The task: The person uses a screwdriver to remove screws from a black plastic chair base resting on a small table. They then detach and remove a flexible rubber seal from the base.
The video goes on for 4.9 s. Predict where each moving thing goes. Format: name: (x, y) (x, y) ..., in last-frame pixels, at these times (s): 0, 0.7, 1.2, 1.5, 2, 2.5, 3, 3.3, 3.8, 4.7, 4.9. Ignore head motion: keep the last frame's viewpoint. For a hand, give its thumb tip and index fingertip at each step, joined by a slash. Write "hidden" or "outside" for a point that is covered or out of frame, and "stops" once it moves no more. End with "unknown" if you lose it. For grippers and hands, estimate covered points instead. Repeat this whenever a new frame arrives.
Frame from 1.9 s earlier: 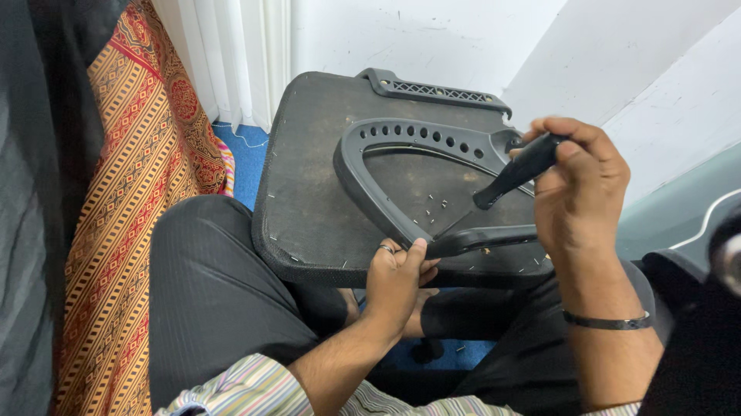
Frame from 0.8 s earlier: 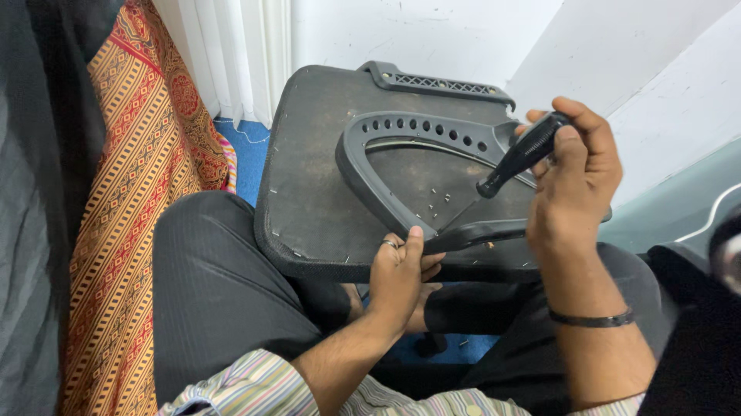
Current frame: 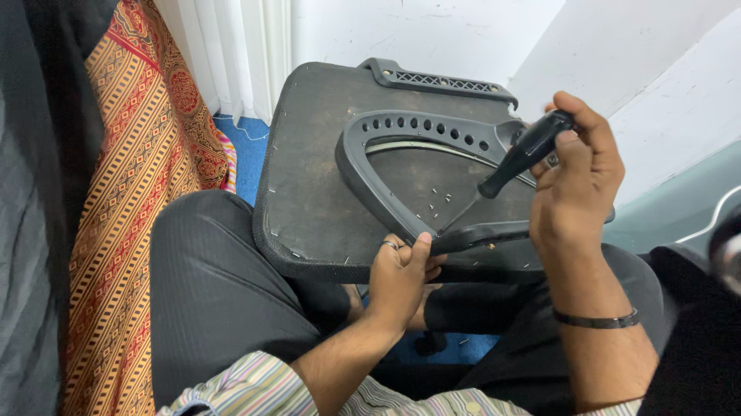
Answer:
black-handled screwdriver: (511, 166) (511, 171) (517, 168) (512, 163) (521, 156) (530, 153) (531, 145) (458, 202) (447, 205) stops
left hand: (425, 234)/(422, 247) (424, 236)/(423, 250) (427, 236)/(422, 252) (425, 236)/(421, 251) (434, 240)/(428, 263) (429, 243)/(429, 247) (433, 234)/(425, 237) stops
right hand: (563, 126)/(556, 99) (561, 141)/(553, 110) (563, 143)/(564, 105) (553, 136)/(565, 92) (545, 130)/(577, 89) (537, 133)/(541, 96) (504, 146)/(492, 138) (453, 231)/(450, 224) (447, 230)/(457, 225) stops

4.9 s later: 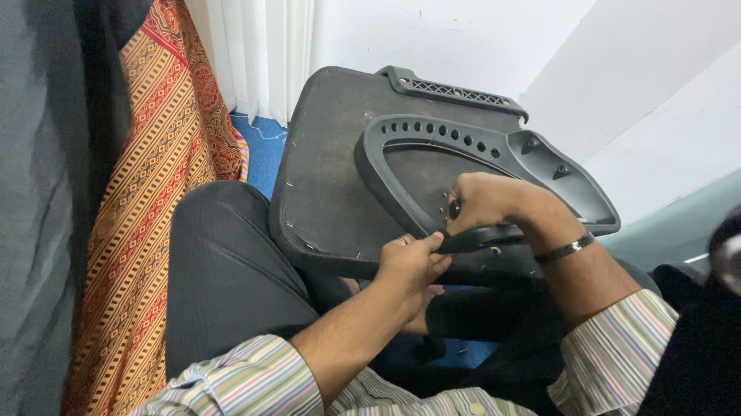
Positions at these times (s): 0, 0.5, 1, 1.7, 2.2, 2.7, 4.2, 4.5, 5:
black-handled screwdriver: (456, 208) (461, 208) (457, 209) (466, 206) (468, 188) (443, 202) (565, 181) (577, 174) (479, 158)
black plastic loop armrest frame: (437, 128) (434, 127) (435, 129) (435, 131) (437, 128) (433, 129) outside outside (471, 198)
grey flexible seal strip: (432, 144) (432, 144) (432, 144) (432, 144) (432, 144) (432, 144) hidden hidden (460, 174)
left hand: (437, 235)/(434, 243) (436, 236)/(435, 243) (435, 236)/(433, 248) (434, 237)/(433, 246) (436, 239)/(437, 246) (435, 237)/(438, 242) (502, 77)/(482, 35) (462, 45)/(452, 43) (397, 132)/(398, 107)
right hand: (454, 234)/(464, 224) (454, 237)/(458, 232) (455, 237)/(461, 226) (458, 236)/(467, 232) (459, 211)/(456, 208) (434, 222)/(431, 214) (549, 215)/(547, 172) (487, 177)/(496, 137) (475, 163)/(488, 135)

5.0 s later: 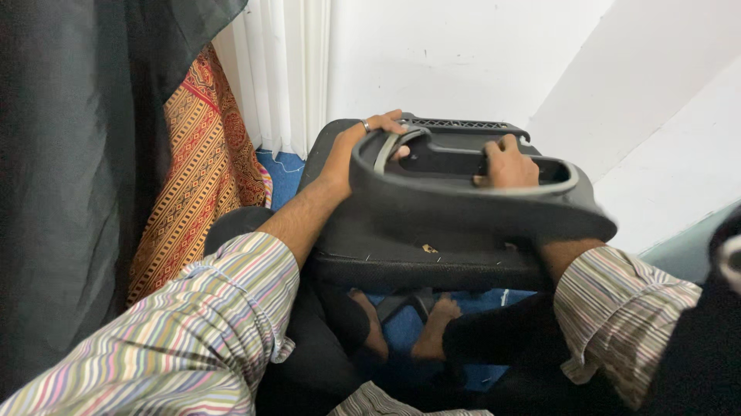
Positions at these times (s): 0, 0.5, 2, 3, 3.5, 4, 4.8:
black-handled screwdriver: (483, 176) (474, 207) (591, 233) (616, 255) (618, 260) (623, 259) (473, 225)
black plastic loop armrest frame: (475, 213) (471, 246) (455, 266) (455, 266) (455, 266) (455, 266) (444, 274)
grey flexible seal strip: (463, 191) (458, 226) (451, 257) stops
black chair seat with bracket: (428, 225) (428, 225) (435, 202) (435, 211) (438, 208) (440, 209) (425, 211)
left hand: (401, 155)/(401, 134) (382, 166)/(394, 155) (332, 175)/(296, 195) (334, 186)/(290, 198) (344, 179)/(306, 192) (347, 188)/(310, 206) (372, 171)/(367, 178)
right hand: (480, 181)/(490, 154) (478, 218)/(471, 178) (551, 204)/(572, 236) (562, 222)/(581, 247) (562, 223)/(583, 249) (572, 217)/(592, 245) (458, 248)/(454, 230)

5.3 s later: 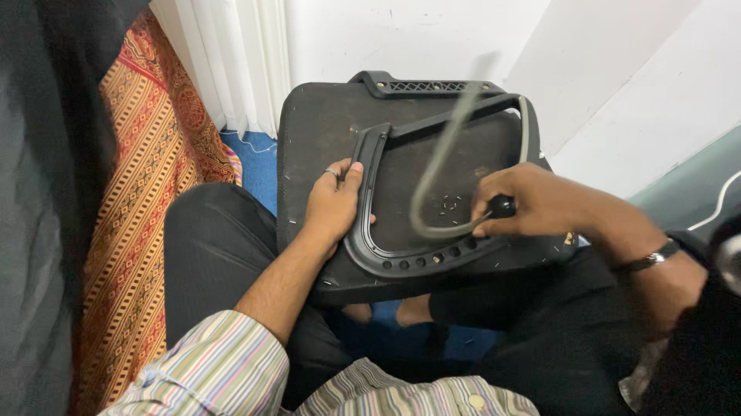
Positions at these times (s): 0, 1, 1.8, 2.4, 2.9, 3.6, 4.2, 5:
black-handled screwdriver: (502, 207) (661, 61) (615, 122) (564, 155) (566, 209) (474, 116) (471, 114) (476, 109)
black plastic loop armrest frame: (431, 260) (454, 259) (446, 229) (433, 238) stops
grey flexible seal strip: (457, 230) (570, 48) (567, 89) (546, 132) (460, 188) (434, 223) stops
left hand: (355, 166)/(354, 162) (407, 75)/(390, 59) (358, 160)/(357, 108) (381, 147)/(410, 104) (410, 146)/(406, 148) (374, 161)/(369, 151) (369, 170)/(368, 159) (374, 159)/(368, 156)
right hand: (479, 233)/(480, 223) outside/(651, 28) (586, 106)/(594, 103) (539, 137)/(547, 136) (462, 196)/(475, 191) (455, 131)/(452, 116) (449, 128)/(451, 115) (451, 124)/(452, 123)

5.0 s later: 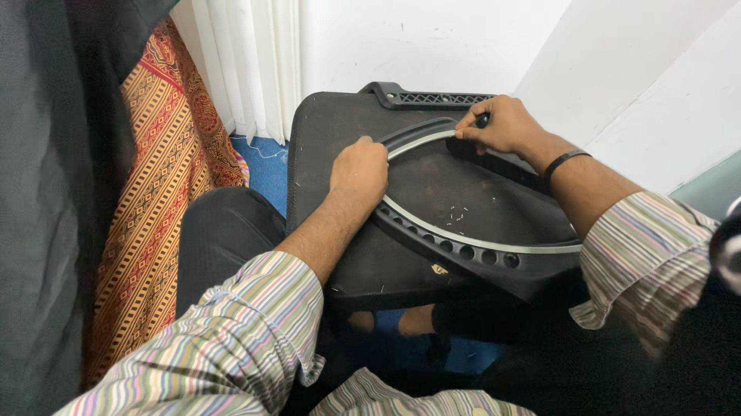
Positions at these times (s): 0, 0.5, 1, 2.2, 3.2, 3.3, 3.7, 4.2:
black-handled screwdriver: (484, 120) (513, 148) (513, 149) (514, 153) (427, 205) (425, 207) (431, 208) (456, 215)
left hand: (383, 166)/(376, 164) (404, 142)/(377, 117) (420, 144)/(395, 161) (420, 149)/(397, 161) (371, 177)/(383, 160) (369, 179)/(373, 158) (391, 161)/(379, 168) (394, 163)/(380, 144)
right hand: (459, 135)/(460, 133) (458, 136)/(460, 135) (457, 134)/(459, 132) (463, 132)/(458, 130) (356, 196)/(376, 204) (359, 197)/(378, 204) (369, 211)/(393, 218) (440, 248)/(446, 244)

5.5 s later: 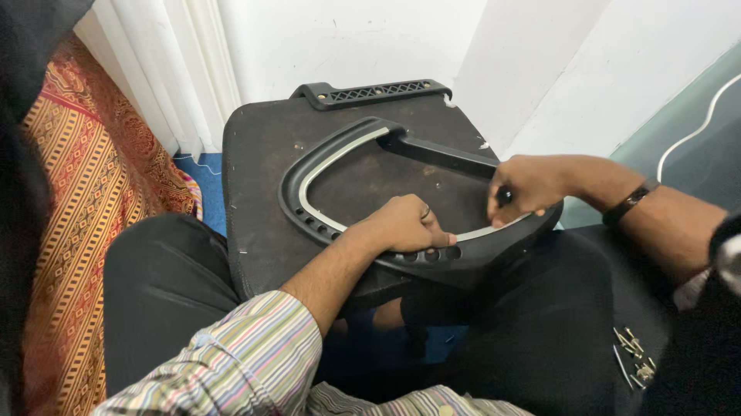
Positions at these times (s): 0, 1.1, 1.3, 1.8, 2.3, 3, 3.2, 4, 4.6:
black-handled screwdriver: (506, 195) (619, 227) (609, 226) (570, 220) (550, 226) (581, 226) (579, 219) (609, 242) (733, 116)
black plastic loop armrest frame: (382, 255) (398, 259) (415, 263) (397, 254) (375, 260) (368, 267) (365, 270) (362, 267) (404, 146)
grey flexible seal strip: (394, 240) (428, 245) (367, 240) (345, 231) (386, 251) (375, 254) (372, 257) (370, 254) (407, 128)
left hand: (449, 244)/(432, 247) (506, 229)/(478, 234) (503, 231)/(475, 233) (466, 233)/(442, 242) (409, 252)/(383, 251) (340, 256)/(338, 257) (340, 259)/(334, 260) (325, 164)/(310, 156) (316, 21)/outside
right hand: (497, 223)/(495, 218) (544, 193)/(555, 206) (539, 194)/(551, 207) (497, 215)/(497, 209) (481, 245)/(489, 243) (511, 233)/(511, 229) (511, 230)/(508, 224) (542, 213)/(549, 221) (667, 77)/(694, 63)

